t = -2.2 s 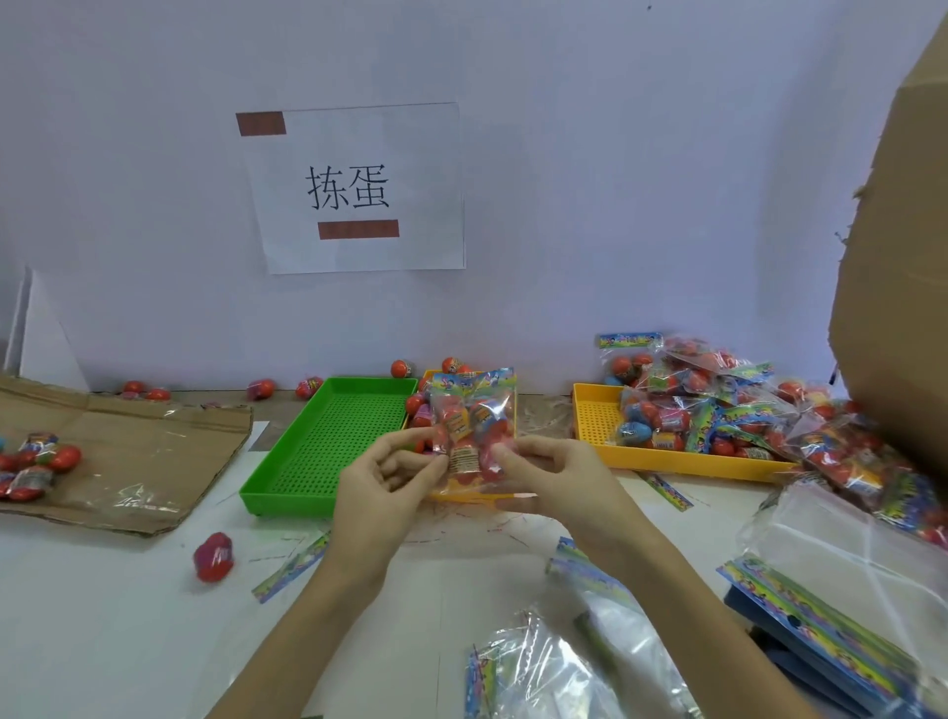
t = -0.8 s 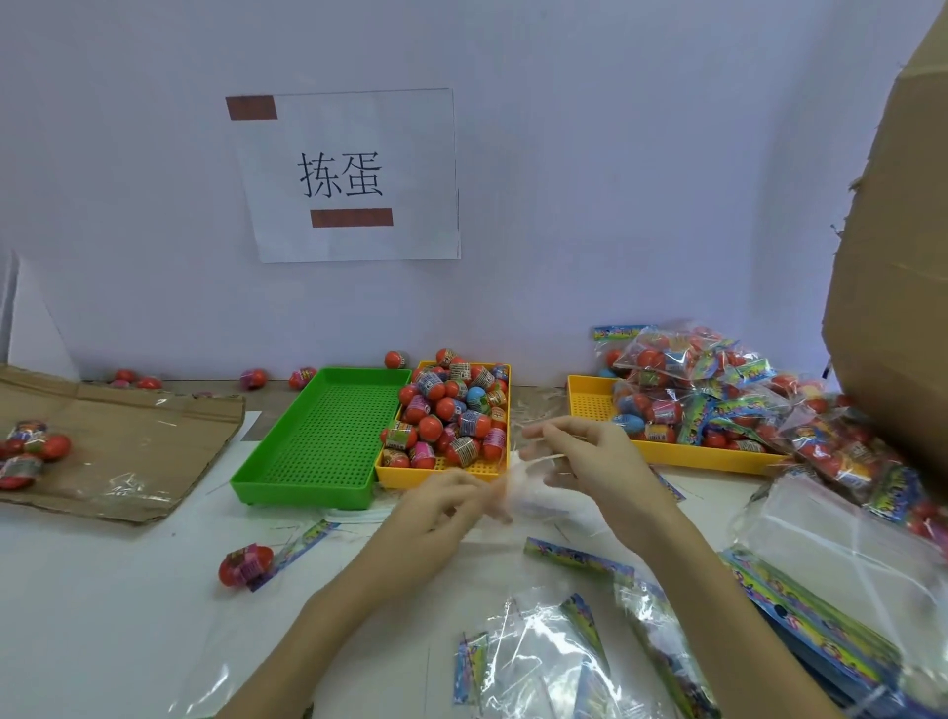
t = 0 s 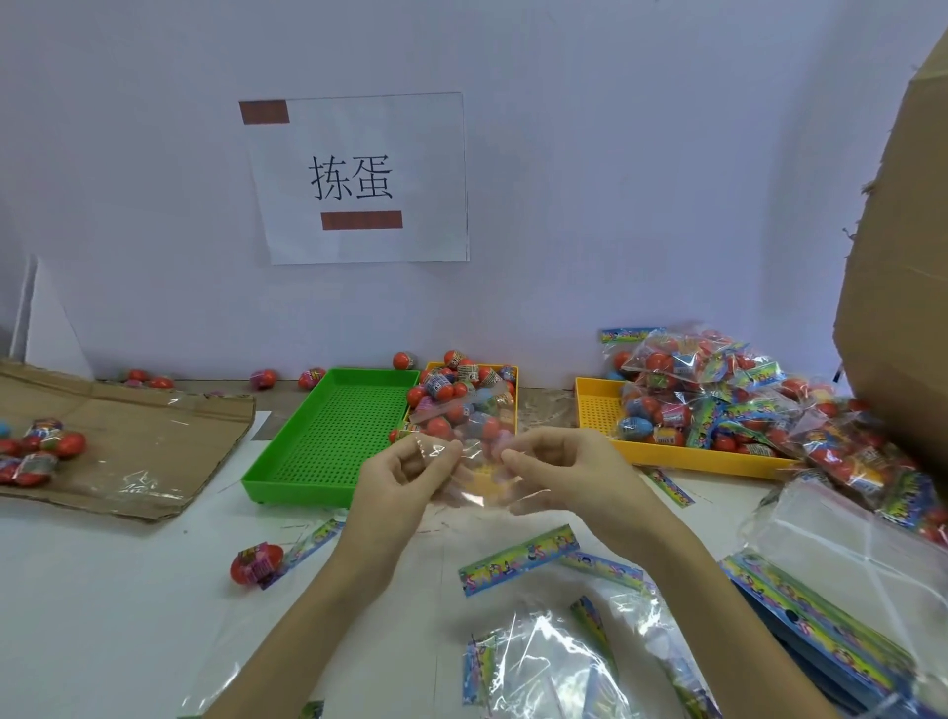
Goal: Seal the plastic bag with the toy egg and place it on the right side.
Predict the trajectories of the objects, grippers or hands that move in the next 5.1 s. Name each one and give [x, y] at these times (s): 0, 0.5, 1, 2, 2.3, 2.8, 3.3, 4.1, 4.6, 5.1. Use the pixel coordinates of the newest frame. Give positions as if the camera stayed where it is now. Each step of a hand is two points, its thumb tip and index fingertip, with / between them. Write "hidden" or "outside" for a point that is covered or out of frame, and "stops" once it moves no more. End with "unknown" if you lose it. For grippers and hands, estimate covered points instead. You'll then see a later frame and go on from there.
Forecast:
clear plastic bag with colorful header: [496, 504] [465, 518] [455, 475] [458, 500] [460, 489] [464, 494] [471, 496] [456, 497] [447, 499] [438, 500]
red toy egg with magenta wrapper: [256, 563] [256, 563] [256, 563] [256, 563] [256, 563] [256, 563] [256, 563] [256, 563] [249, 568] [415, 408]
left hand: [461, 449]/[462, 462] [480, 469]/[445, 489] [514, 499]/[493, 477] [481, 469]/[470, 456] [502, 494]/[477, 441] [497, 511]/[474, 435] [501, 524]/[478, 430] [466, 478]/[460, 478] unknown
right hand: [507, 451]/[497, 452] [481, 442]/[470, 415] [493, 437]/[475, 440] [475, 461]/[479, 454] [477, 465]/[474, 464] [470, 473]/[470, 475] [481, 459]/[467, 466] [488, 427]/[480, 420] [243, 566]/[258, 529] [414, 413]/[413, 386]

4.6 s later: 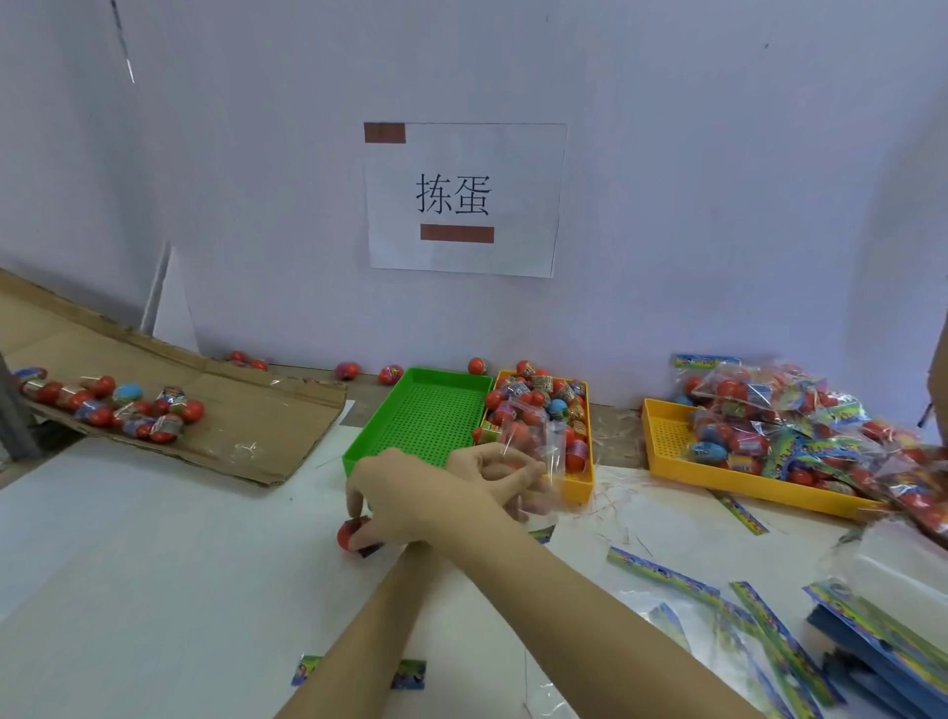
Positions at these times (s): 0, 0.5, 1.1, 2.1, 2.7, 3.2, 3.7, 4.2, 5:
clear plastic bag with colorful header: [534, 496] [522, 497] [549, 520] [549, 516] [545, 512] [501, 460] [522, 468] [552, 494] [546, 480]
red toy egg with magenta wrapper: [357, 535] [524, 408] [566, 429] [536, 474] [542, 511] [496, 459] [514, 486] [538, 504] [530, 496]
red toy egg with blue wrapper: hidden hidden hidden hidden hidden [560, 461] [610, 403] [589, 412] [567, 434]
right hand: [352, 533]/[361, 503] [521, 412]/[521, 388] [571, 449]/[570, 411] [549, 470]/[535, 457] [572, 451]/[563, 447] [553, 456]/[542, 437] [614, 402]/[611, 385] [593, 416]/[592, 391] [576, 436]/[572, 411]

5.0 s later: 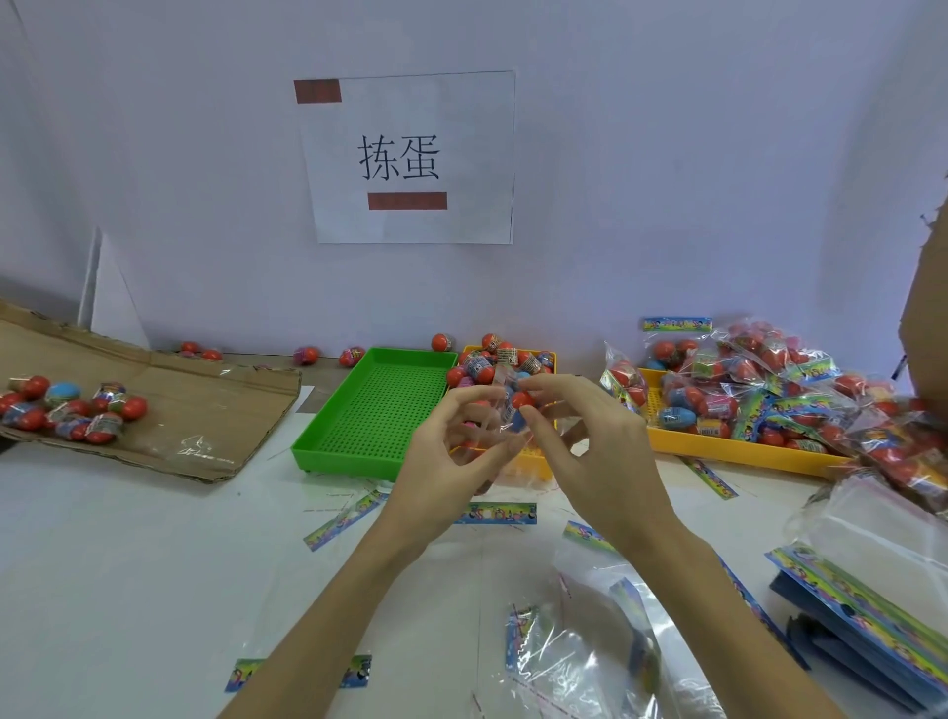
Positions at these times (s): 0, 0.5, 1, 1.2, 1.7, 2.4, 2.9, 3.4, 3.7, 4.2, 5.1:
clear plastic bag with colorful header: [496, 460] [499, 471] [498, 480] [502, 477] [502, 483] [504, 489] [472, 445] [452, 437] [470, 451] [498, 485] [504, 488]
red toy egg with magenta wrapper: [477, 477] [480, 492] [481, 505] [484, 505] hidden hidden hidden hidden [454, 471] [486, 507] [496, 509]
red toy egg with blue wrapper: [517, 409] [494, 440] [497, 454] [507, 452] [499, 480] [517, 503] [476, 471] [470, 451] [483, 464] [517, 498] [523, 498]
red toy egg with green wrapper: hidden hidden hidden hidden hidden hidden hidden [504, 438] [549, 399] [509, 390] [498, 433]
left hand: [524, 435]/[505, 391] [522, 450]/[509, 403] [524, 463]/[515, 415] [524, 468]/[520, 417] [535, 491]/[533, 407] [535, 481]/[530, 413] [500, 443]/[484, 401] [483, 416]/[454, 384] [496, 426]/[477, 399] [536, 462]/[513, 419] [523, 455]/[523, 411]
right hand: [526, 411]/[522, 384] [496, 457]/[496, 422] [507, 451]/[498, 441] [495, 457]/[494, 442] [519, 442]/[510, 440] [528, 437]/[508, 440] [559, 401]/[541, 387] [503, 440]/[491, 438] [532, 413]/[547, 383] [518, 410]/[525, 376] [504, 435]/[501, 413]

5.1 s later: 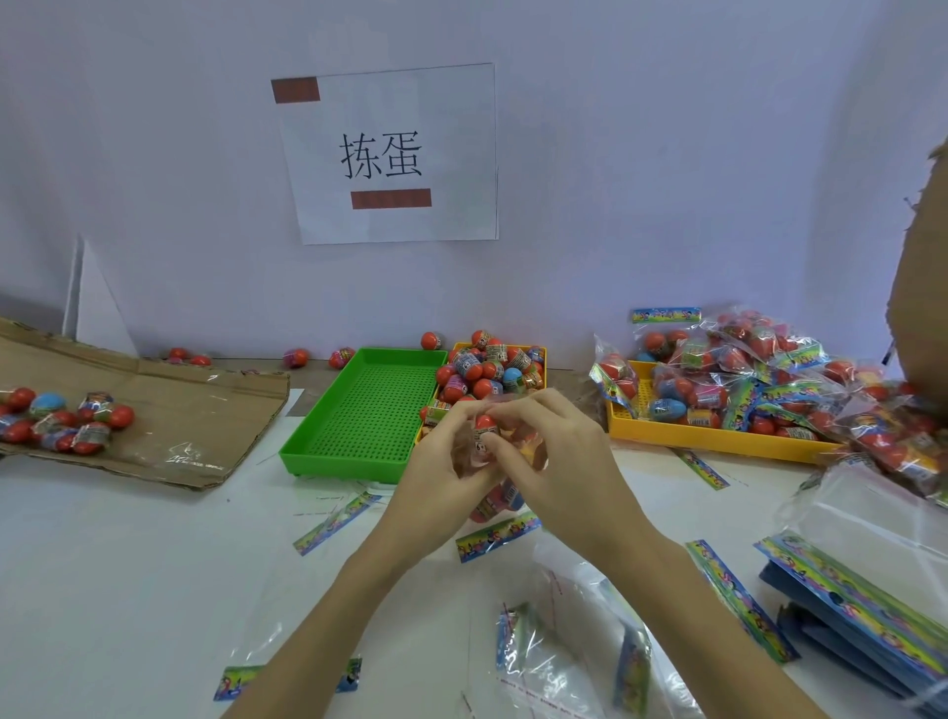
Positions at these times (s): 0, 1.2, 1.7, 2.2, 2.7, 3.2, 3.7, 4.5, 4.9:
clear plastic bag with colorful header: [492, 486] [490, 497] [454, 481] [483, 483] [487, 484] [489, 487] [481, 481] [497, 485] [504, 501]
red toy egg with magenta wrapper: [484, 507] [490, 509] [443, 494] [473, 501] [478, 504] [477, 502] [467, 505] [480, 512] [492, 520]
red toy egg with blue wrapper: [511, 495] hidden [472, 478] [501, 482] [508, 486] [509, 487] [499, 497] [515, 508] [525, 524]
red toy egg with green wrapper: [484, 431] [479, 450] [449, 466] [468, 473] [472, 471] [477, 469] [471, 472] [480, 472] [498, 480]
red toy egg with pink wrapper: hidden hidden [528, 423] [538, 386] [493, 422] [491, 425] [499, 458] [512, 466] [529, 468]
left hand: [511, 452]/[509, 408] [497, 455]/[507, 400] [451, 435]/[450, 417] [485, 448]/[475, 404] [498, 461]/[489, 407] [496, 442]/[493, 402] [487, 437]/[488, 401] [460, 419]/[477, 426] [477, 422]/[503, 429]
right hand: [491, 433]/[487, 411] [493, 444]/[477, 438] [520, 432]/[512, 426] [529, 394]/[530, 368] [500, 432]/[480, 395] [501, 440]/[484, 406] [516, 412]/[509, 404] [554, 394]/[543, 398] [495, 429]/[491, 416]

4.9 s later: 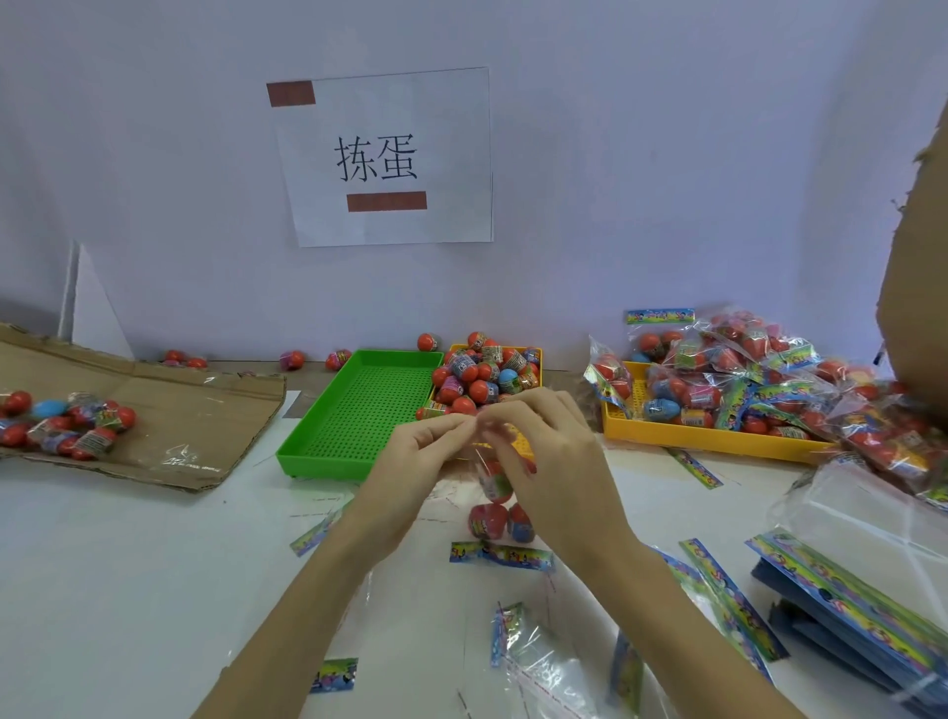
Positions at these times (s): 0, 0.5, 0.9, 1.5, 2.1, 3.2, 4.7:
clear plastic bag with colorful header: [499, 501] [508, 522] [509, 520] [501, 499] [476, 483] [499, 485] [498, 483]
red toy egg with magenta wrapper: [487, 520] [496, 542] [497, 539] [482, 526] [458, 501] [481, 506] [482, 499]
red toy egg with blue wrapper: [520, 523] [533, 541] [534, 539] [516, 526] [491, 505] [514, 507] [515, 498]
red toy egg with green wrapper: [493, 480] [505, 499] [507, 497] [489, 484] [469, 466] [490, 468] [491, 466]
red toy egg with pink wrapper: [524, 468] [523, 473] [522, 477] [521, 483] [499, 464] [520, 465] [518, 462]
left hand: [473, 423]/[499, 429] [481, 443]/[507, 453] [478, 444]/[506, 454] [457, 439]/[489, 438] [442, 420]/[470, 414] [469, 443]/[470, 442] [456, 448]/[465, 439]
right hand: [491, 430]/[487, 417] [496, 433]/[496, 427] [495, 438]/[493, 422] [579, 387]/[584, 391] [561, 442]/[557, 437] [526, 435]/[530, 432] [563, 435]/[533, 436]

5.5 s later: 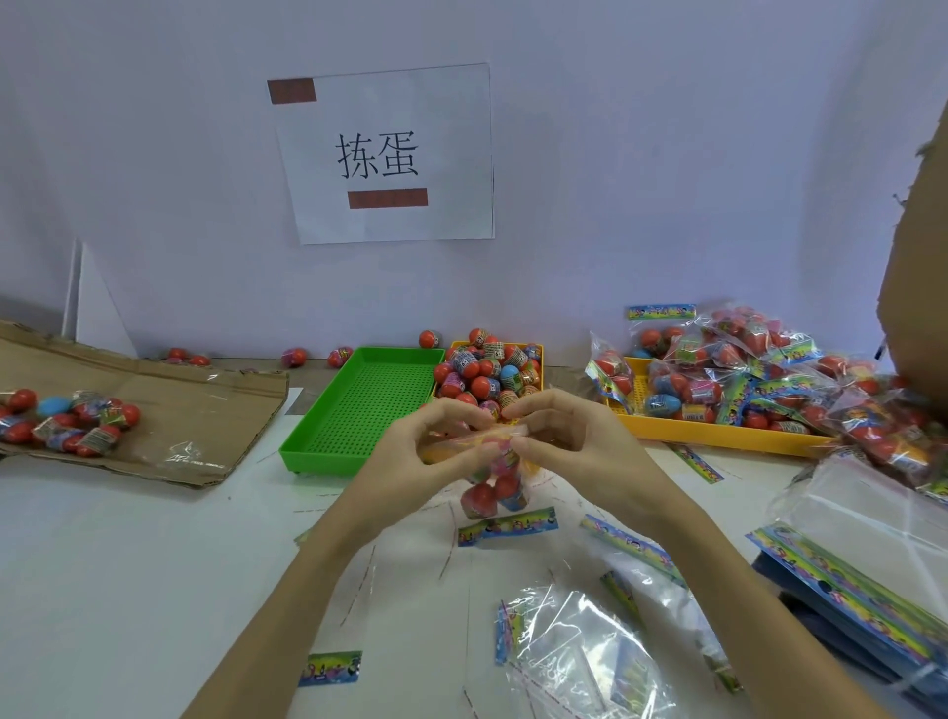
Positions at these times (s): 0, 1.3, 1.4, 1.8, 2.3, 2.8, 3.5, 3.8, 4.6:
clear plastic bag with colorful header: [498, 482] [496, 461] [491, 458] [480, 417] [495, 414] [486, 401] [529, 408] [515, 402] [680, 336]
red toy egg with magenta wrapper: [478, 501] [474, 485] [466, 479] hidden hidden hidden hidden hidden hidden
red toy egg with blue wrapper: [511, 492] [510, 449] [504, 445] [487, 401] [504, 396] [502, 391] [549, 395] [535, 387] hidden
left hand: [497, 451]/[491, 424] [467, 426]/[472, 429] [466, 420]/[464, 430] [433, 382]/[467, 403] [500, 472]/[474, 392] [477, 462]/[454, 390] [474, 426]/[468, 390] [473, 425]/[461, 392] [505, 452]/[505, 447]
right hand: [512, 441]/[505, 417] [531, 407]/[515, 419] [530, 402]/[515, 417] [535, 416]/[524, 435] [552, 396]/[543, 413] [541, 409]/[534, 414] [529, 413]/[507, 413] [524, 404]/[509, 415] [635, 365]/[633, 360]

